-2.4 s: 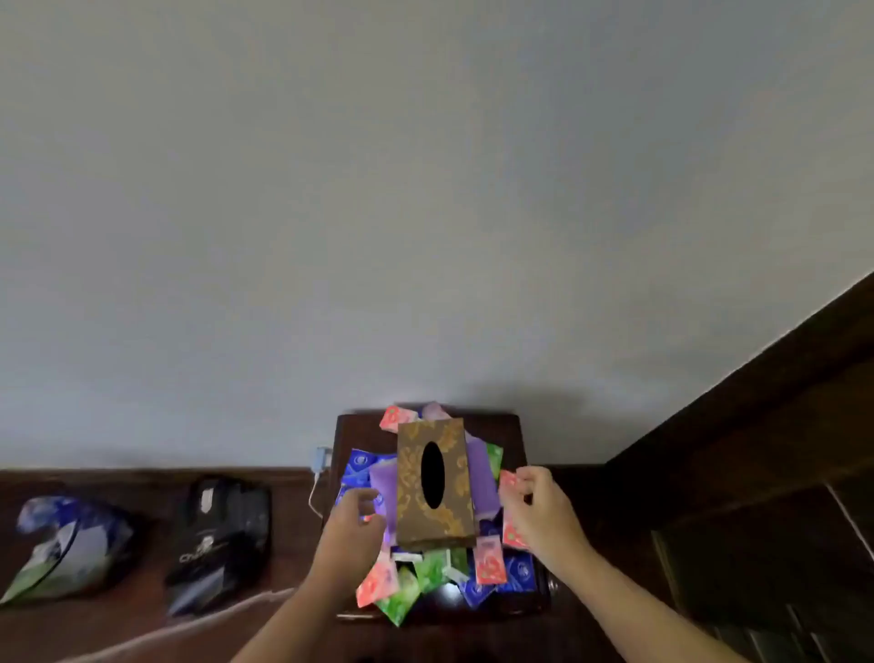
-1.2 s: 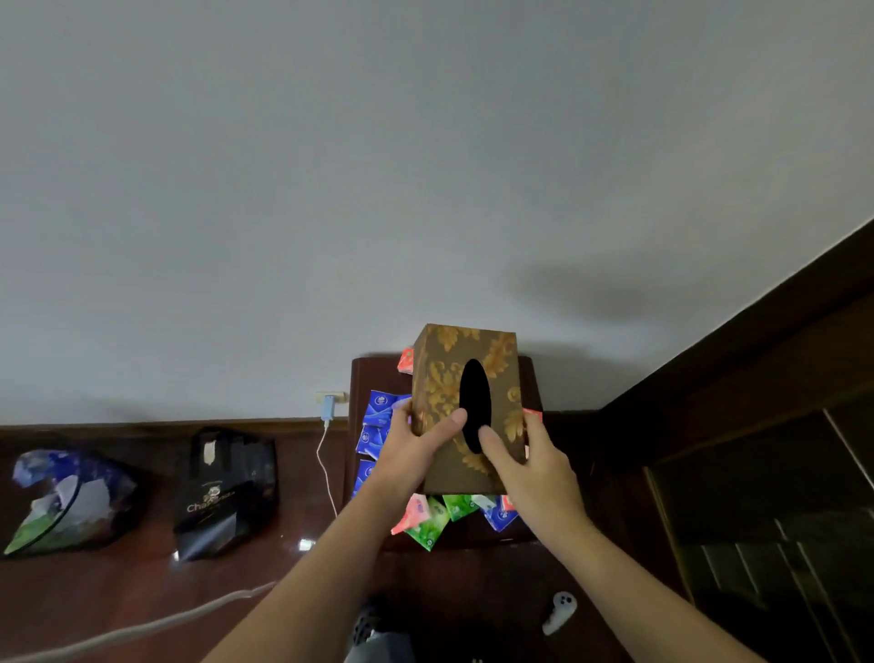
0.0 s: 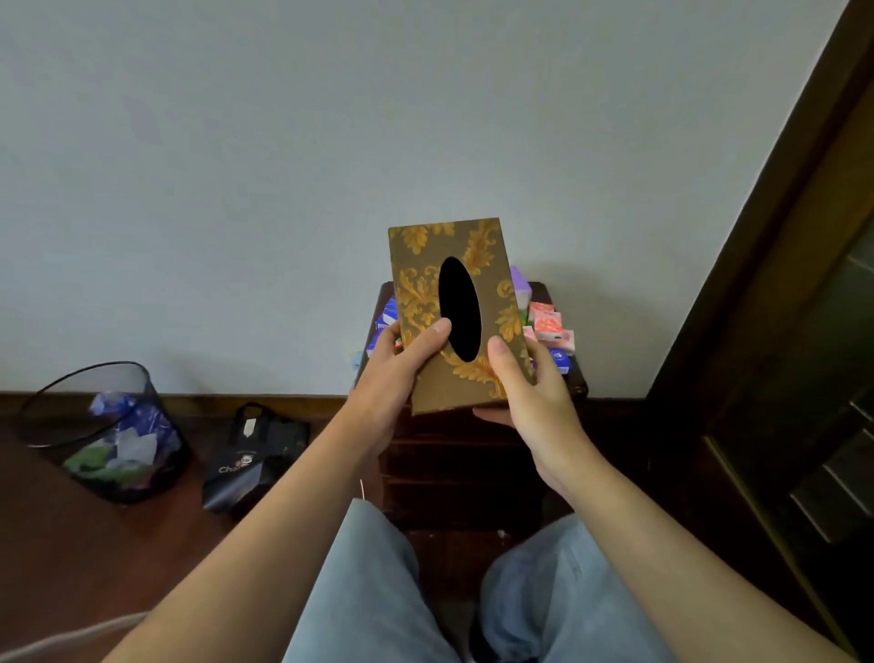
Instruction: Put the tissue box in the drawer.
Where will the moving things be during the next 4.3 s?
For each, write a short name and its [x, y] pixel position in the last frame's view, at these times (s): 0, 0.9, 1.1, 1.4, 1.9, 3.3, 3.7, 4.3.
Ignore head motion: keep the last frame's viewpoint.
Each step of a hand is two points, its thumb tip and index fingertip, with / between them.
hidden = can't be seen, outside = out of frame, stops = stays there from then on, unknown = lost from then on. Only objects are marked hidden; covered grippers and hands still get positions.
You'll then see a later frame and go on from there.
brown floral tissue box: [456, 314] [463, 320] [463, 316] [458, 317] [458, 326] [364, 394] [430, 440] [460, 486]
dark wooden drawer: [462, 458] [462, 458] [462, 458] [462, 458] [462, 458] [472, 501] [478, 494] [478, 494]
left hand: [453, 327]/[434, 323] [472, 343]/[444, 334] [472, 341]/[446, 331] [466, 346]/[446, 339] [465, 353]/[443, 342] [360, 418]/[341, 418] [420, 455]/[406, 463] [399, 481]/[385, 492]
right hand: [491, 340]/[498, 329] [541, 436]/[560, 445] [532, 430]/[552, 435] [542, 435]/[557, 444] [548, 437]/[558, 443] [482, 547]/[467, 530] [469, 471]/[459, 477] [461, 467]/[462, 488]

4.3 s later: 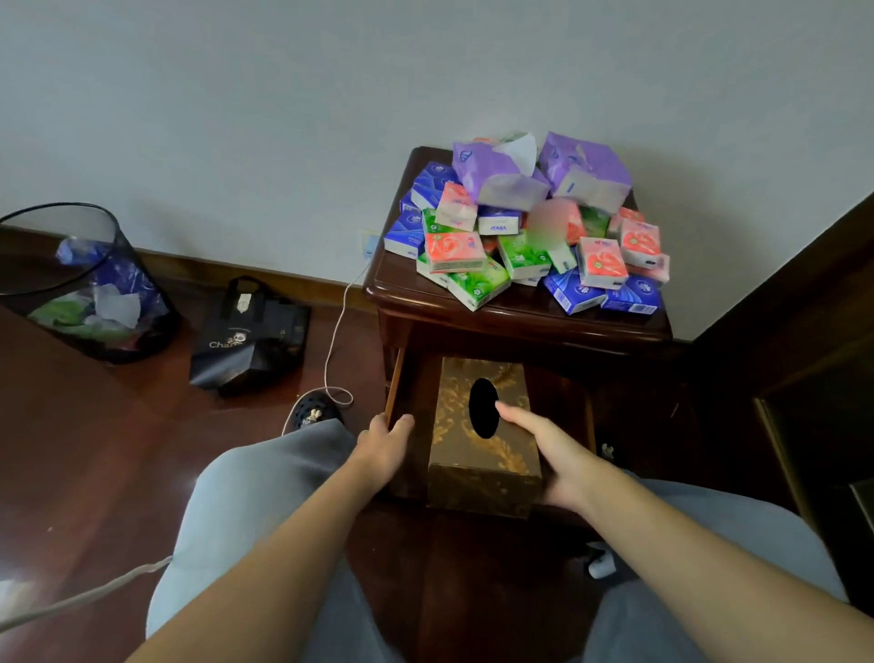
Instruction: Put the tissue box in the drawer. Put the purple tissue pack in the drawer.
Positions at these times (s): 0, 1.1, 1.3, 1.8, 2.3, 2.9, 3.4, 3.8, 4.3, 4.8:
brown floral tissue box: [483, 431] [435, 398] [434, 395] [434, 379] [444, 369] stops
purple tissue pack with tissue sticking out: [500, 172] [500, 172] [500, 172] [500, 172] [500, 172] [500, 172] [508, 170] [527, 129] [530, 232] [458, 386]
purple tissue pack: [586, 171] [586, 171] [586, 171] [586, 171] [586, 171] [586, 171] [587, 168] [603, 128] [628, 190] [544, 377]
left hand: [408, 411]/[388, 415] [411, 426]/[384, 406] [425, 432]/[383, 410] [423, 431]/[382, 412] [462, 332]/[457, 316] [497, 161]/[440, 173] [494, 171]/[448, 168] [503, 133]/[475, 111] [528, 222]/[530, 183] [465, 411]/[472, 390]
right hand: [491, 413]/[484, 431] [449, 404]/[457, 396] [452, 427]/[456, 421] [451, 411]/[459, 408] [497, 311]/[498, 327] [617, 155]/[634, 188] [594, 174]/[603, 199] [620, 150]/[612, 159] [641, 207]/[606, 202] [553, 390]/[522, 381]

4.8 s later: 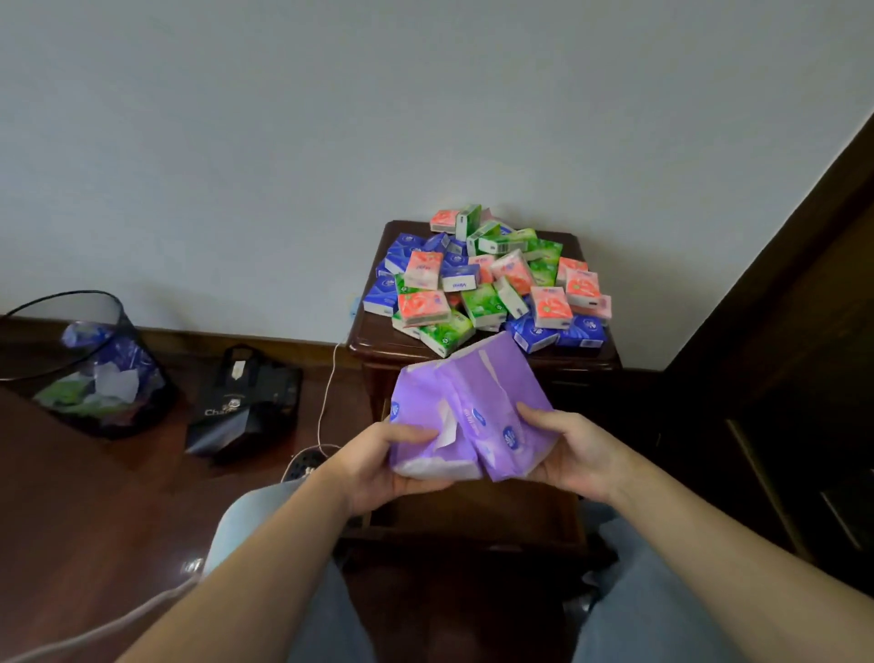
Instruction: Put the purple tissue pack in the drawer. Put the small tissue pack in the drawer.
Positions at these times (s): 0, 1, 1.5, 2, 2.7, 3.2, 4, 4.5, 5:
purple tissue pack with tissue sticking out: [432, 424] [417, 457] [470, 451] [524, 478] [526, 440] [526, 438] [522, 424] stops
purple tissue pack: [497, 406] [478, 441] [475, 419] stops
left hand: [437, 444]/[446, 427] [420, 468]/[401, 453] [462, 478]/[450, 448] [474, 491]/[470, 454] [485, 500]/[479, 461] [458, 475]/[445, 432] [459, 461]/[447, 429] [460, 340]/[436, 379] [435, 294]/[411, 288]
right hand: [510, 418]/[489, 414] [487, 465]/[496, 446] [486, 436]/[478, 457] [524, 493]/[540, 491] [523, 454]/[520, 456] [500, 450]/[500, 453] [509, 440]/[502, 437] [515, 339]/[517, 365] [499, 311]/[522, 282]

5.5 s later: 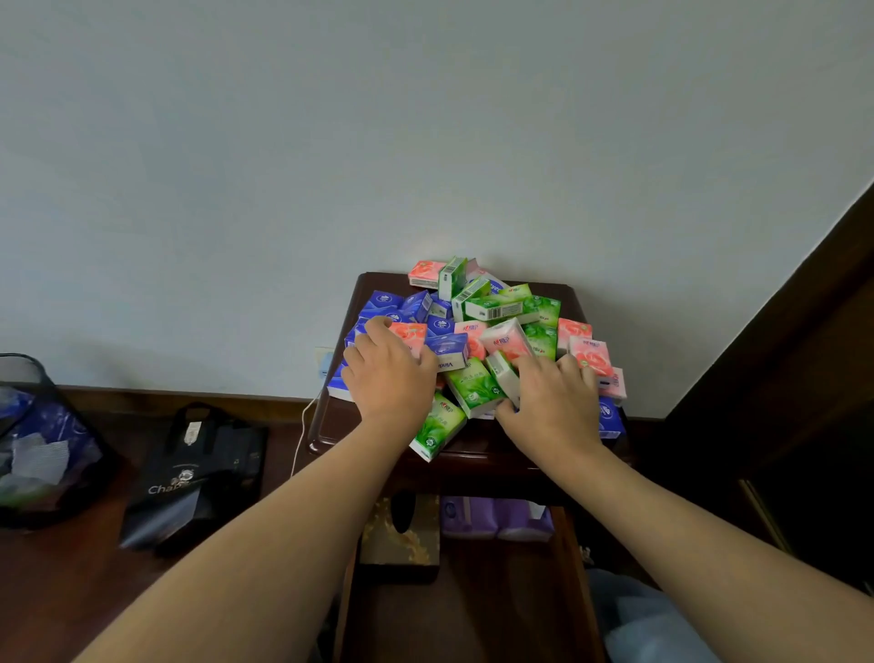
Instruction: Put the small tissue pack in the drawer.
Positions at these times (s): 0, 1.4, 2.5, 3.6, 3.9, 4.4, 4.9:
small pink tissue pack: [407, 338] [330, 570] [328, 568] [391, 595] [409, 587] [413, 643] [406, 652]
small green tissue pack: [504, 377] [445, 611] [375, 653] outside stops
left hand: [424, 344]/[380, 326] [354, 598]/[324, 546] [349, 573]/[314, 547] [371, 573]/[373, 571] [352, 575]/[368, 591] [346, 629]/[351, 613] [348, 624]/[345, 582]
right hand: [505, 393]/[519, 381] [425, 615]/[441, 574] [399, 658]/[396, 625] [415, 614]/[390, 558] [406, 607]/[412, 574] [418, 654]/[417, 612] [409, 652]/[403, 618]

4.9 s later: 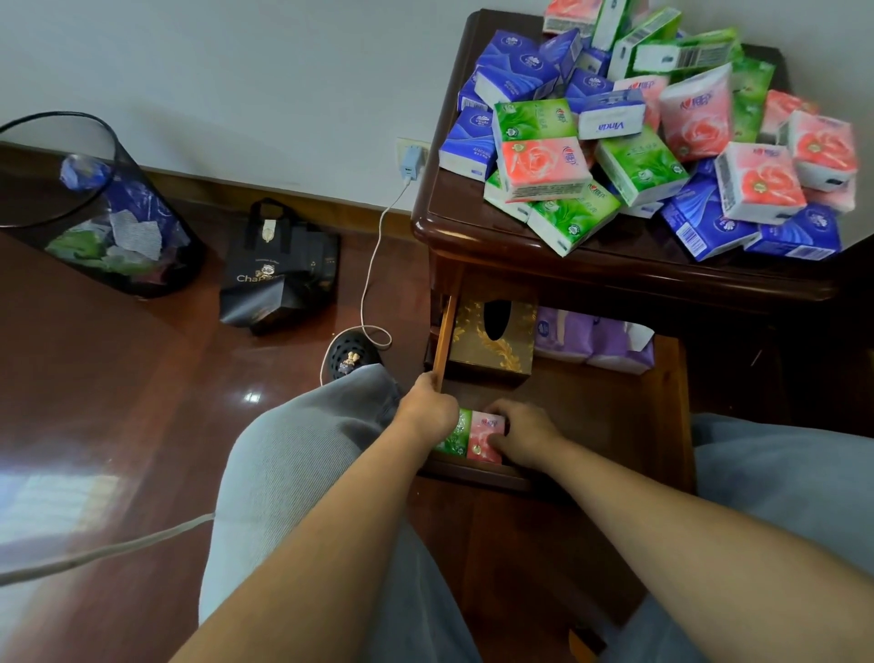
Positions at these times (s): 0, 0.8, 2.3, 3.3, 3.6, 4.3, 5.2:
small pink tissue pack: [544, 167] [544, 167] [513, 273] [482, 375] [489, 379] [495, 390] [557, 449]
small green tissue pack: [574, 216] [574, 216] [598, 319] [534, 442] [522, 438] stops
left hand: [442, 405]/[436, 373] [471, 312]/[471, 313] [517, 322]/[489, 269] [487, 375]/[468, 365] [489, 385]/[469, 364] [502, 418]/[482, 358] [499, 438]/[499, 413]
right hand: [489, 438]/[484, 412] [506, 365]/[497, 359] [579, 374]/[611, 278] [536, 435]/[541, 412] [523, 433]/[530, 412] [543, 373]/[537, 371] [565, 439]/[556, 422]

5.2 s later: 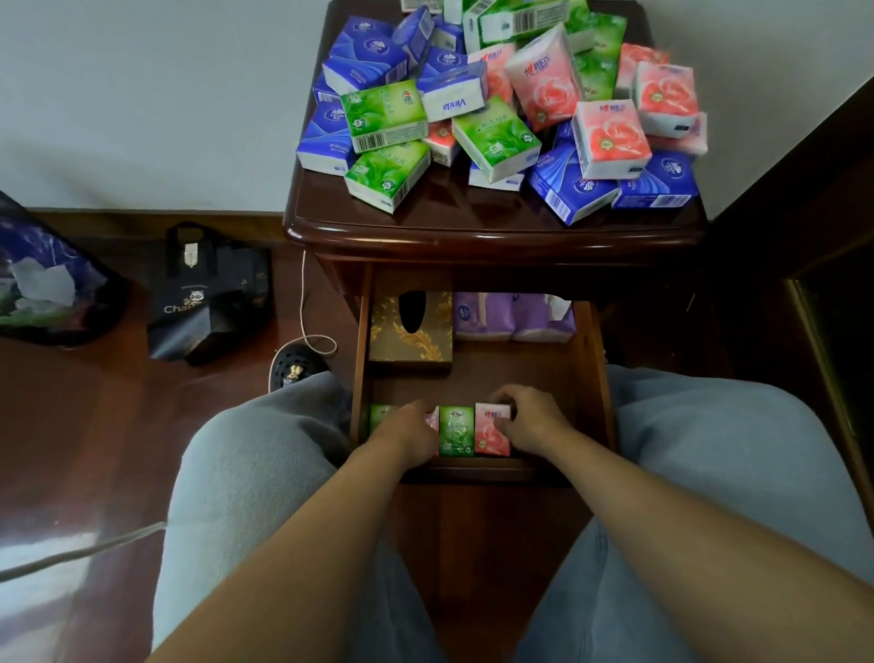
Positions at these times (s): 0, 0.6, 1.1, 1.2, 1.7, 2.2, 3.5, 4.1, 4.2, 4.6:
small green tissue pack: [385, 115] [385, 115] [385, 115] [385, 115] [385, 115] [394, 112] [441, 419] [458, 407] [460, 406] [465, 403]
small blue tissue pack: [453, 90] [453, 90] [453, 90] [453, 90] [453, 90] [450, 93] [566, 401] [539, 426] [534, 426] [526, 431]
left hand: [429, 429]/[431, 404] [436, 430]/[432, 404] [431, 354]/[424, 374] [412, 303]/[394, 357] [378, 151]/[352, 119] [404, 141]/[360, 73] [471, 443]/[444, 389] [459, 396]/[456, 377] [457, 398]/[458, 373] [471, 426]/[463, 370]
right hand: [499, 417]/[490, 402] [474, 418]/[463, 403] [468, 351]/[458, 338] [480, 304]/[468, 290] [443, 117]/[473, 46] [459, 122]/[451, 68] [564, 398]/[573, 371] [548, 415]/[532, 394] [544, 415]/[529, 397] [533, 410]/[519, 395]

